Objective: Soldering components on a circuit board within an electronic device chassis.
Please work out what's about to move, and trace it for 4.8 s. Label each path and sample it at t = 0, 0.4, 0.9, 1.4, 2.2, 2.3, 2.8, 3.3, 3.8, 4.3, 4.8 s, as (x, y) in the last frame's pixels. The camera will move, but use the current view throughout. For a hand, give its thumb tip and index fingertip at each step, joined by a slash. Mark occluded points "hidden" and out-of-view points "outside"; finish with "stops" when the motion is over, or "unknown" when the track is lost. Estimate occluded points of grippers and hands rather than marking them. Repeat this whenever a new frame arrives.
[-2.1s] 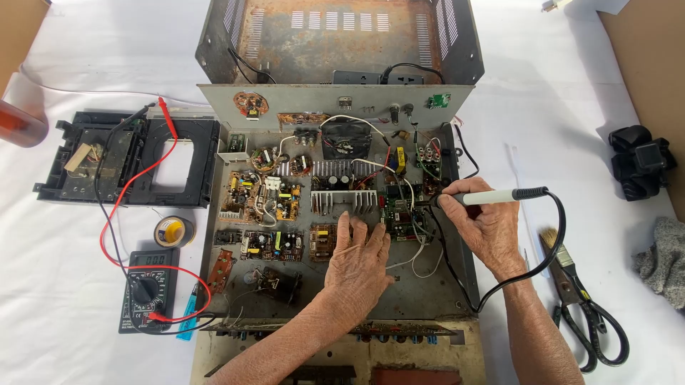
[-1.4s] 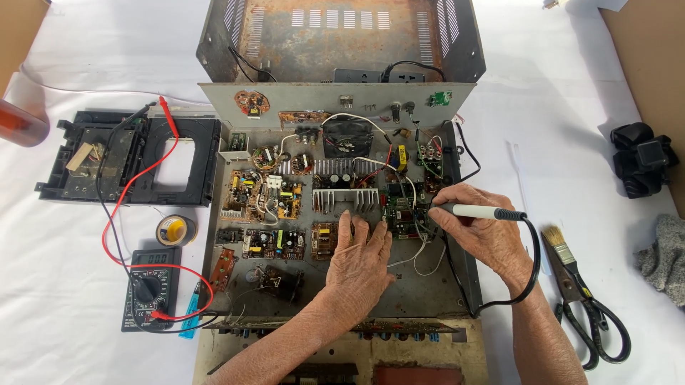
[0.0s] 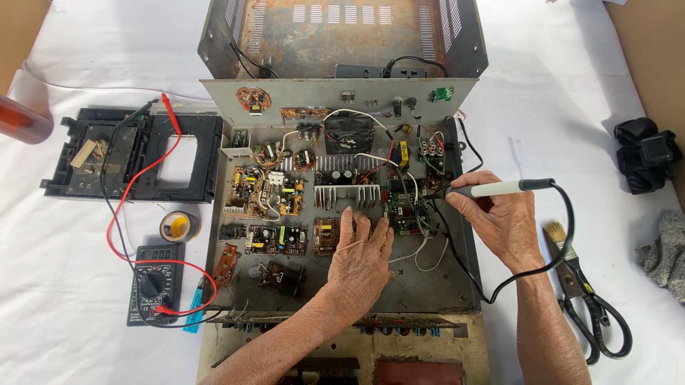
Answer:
white and grey soldering iron: (490, 189) (469, 178) (462, 187) (463, 187) (464, 187) (465, 187) (527, 211) (449, 206) (503, 211) (478, 252) (536, 185)
left hand: (395, 277)/(395, 232) (394, 277)/(392, 233) (392, 276)/(392, 227) (393, 276)/(393, 228) (393, 276)/(393, 228) (393, 277)/(393, 228) (393, 275)/(393, 229) (393, 277)/(393, 229) (392, 276)/(393, 229) (391, 265)/(399, 228) (392, 259)/(397, 223)
right hand: (451, 194)/(455, 187) (424, 183)/(428, 175) (422, 196)/(422, 189) (423, 196)/(422, 190) (425, 194)/(425, 188) (425, 194)/(426, 188) (467, 206)/(472, 194) (415, 208)/(418, 200) (447, 213)/(448, 204) (433, 235)/(434, 227) (497, 175)/(499, 174)

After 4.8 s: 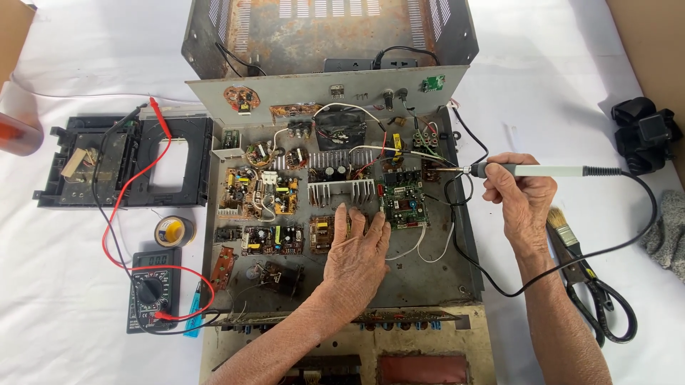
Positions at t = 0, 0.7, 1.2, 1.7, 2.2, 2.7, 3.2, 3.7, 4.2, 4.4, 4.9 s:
white and grey soldering iron: (530, 171) (527, 170) (505, 191) (494, 213) (492, 208) (499, 200) (496, 199) (502, 200) (514, 201) (516, 200) (522, 200)
left hand: (388, 253)/(392, 217) (387, 257)/(393, 220) (381, 259)/(393, 222) (377, 259)/(393, 223) (376, 260)/(394, 223) (386, 270)/(388, 225) stops
right hand: (490, 163)/(492, 162) (496, 163)/(493, 164) (460, 188)/(462, 184) (442, 212)/(447, 204) (443, 207)/(447, 201) (456, 201)/(455, 218) (454, 203)/(452, 221) (463, 199)/(459, 214) (475, 199)/(474, 208) (476, 199)/(476, 208) (482, 197)/(479, 204)

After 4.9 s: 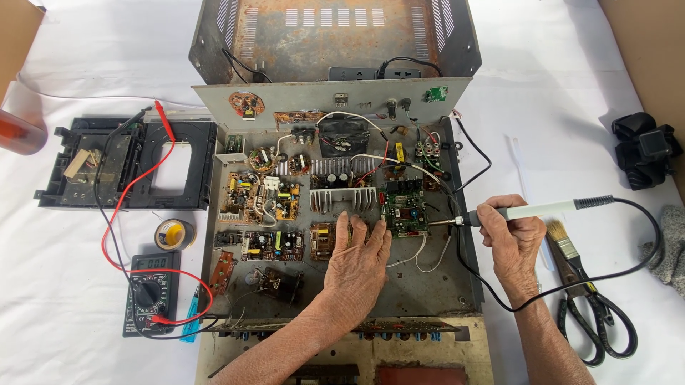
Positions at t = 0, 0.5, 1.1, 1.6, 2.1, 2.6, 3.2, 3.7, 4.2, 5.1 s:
white and grey soldering iron: (524, 212) (497, 211) (491, 213) (527, 206) (557, 208) (470, 205) (461, 188) (453, 195) (453, 199) hidden
right hand: (484, 207)/(481, 215) (454, 212)/(453, 231) (447, 213)/(445, 228) (487, 199)/(481, 208) (522, 195)/(510, 199) (444, 224)/(460, 192) (452, 190)/(456, 181) (453, 206)/(445, 210) (443, 206)/(445, 208) unknown

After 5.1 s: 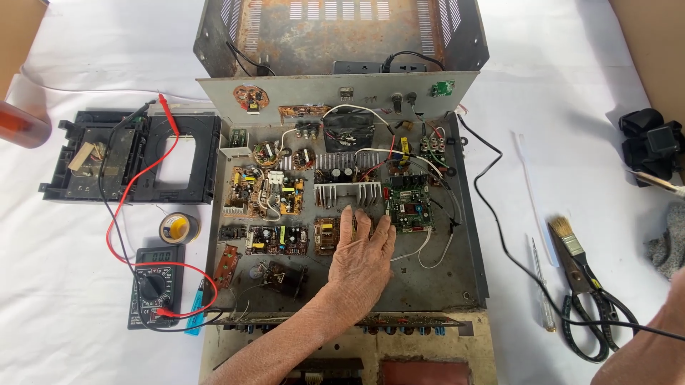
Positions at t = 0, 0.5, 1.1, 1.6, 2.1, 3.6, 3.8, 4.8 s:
white and grey soldering iron: hidden hidden (569, 187) (414, 149) (430, 141) (423, 130) (425, 132) (411, 149)
left hand: (391, 274)/(394, 226) (428, 280)/(442, 219) (483, 269)/(481, 209) (476, 300)/(467, 243) (405, 258)/(399, 216) (334, 235)/(331, 187) stops

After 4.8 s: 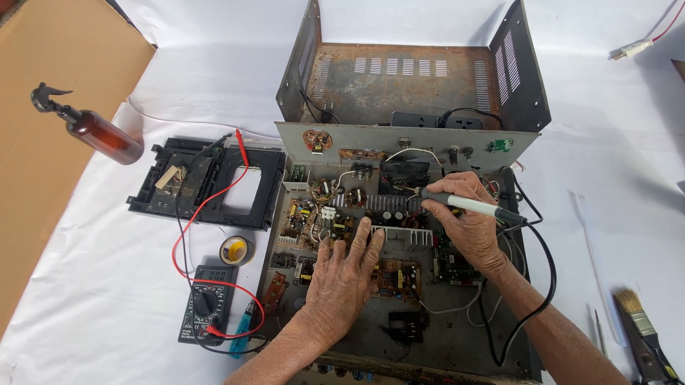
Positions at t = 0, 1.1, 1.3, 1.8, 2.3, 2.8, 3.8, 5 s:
white and grey soldering iron: (467, 204) (467, 207) (468, 206) (465, 209) (465, 201) (462, 200) (464, 187) (441, 196)
right hand: (424, 202)/(432, 187) (423, 204)/(431, 187) (423, 204)/(432, 188) (422, 205)/(431, 188) (420, 199)/(431, 182) (418, 198)/(427, 180) (418, 180)/(428, 171) (397, 198)/(402, 183)

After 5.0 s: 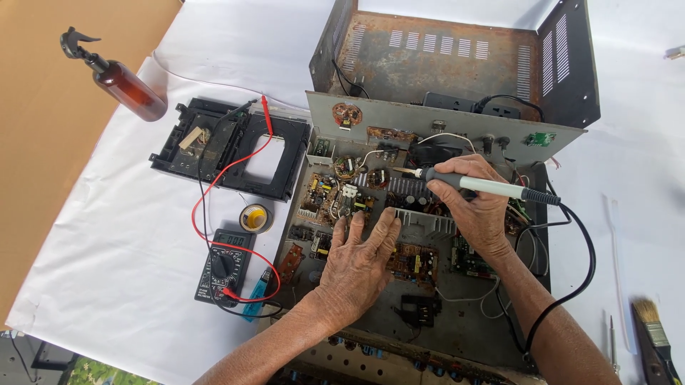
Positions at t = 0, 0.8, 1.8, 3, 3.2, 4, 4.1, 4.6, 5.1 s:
white and grey soldering iron: (478, 185) (452, 185) (440, 192) (412, 190) (411, 188) (408, 190) (408, 189) (401, 197) (400, 197)
left hand: (391, 272)/(399, 224) (418, 284)/(423, 238) (413, 279)/(417, 243) (398, 294)/(408, 246) (399, 295)/(407, 247) (398, 287)/(411, 251) (408, 306)/(419, 271) (360, 303)/(364, 261) (327, 219)/(340, 192)
right hand: (431, 182)/(439, 168) (417, 186)/(415, 175) (409, 194)/(406, 178) (388, 192)/(379, 171) (387, 191)/(380, 173) (381, 195)/(374, 183) (382, 196)/(374, 184) (377, 203)/(370, 188) (376, 211)/(372, 192)

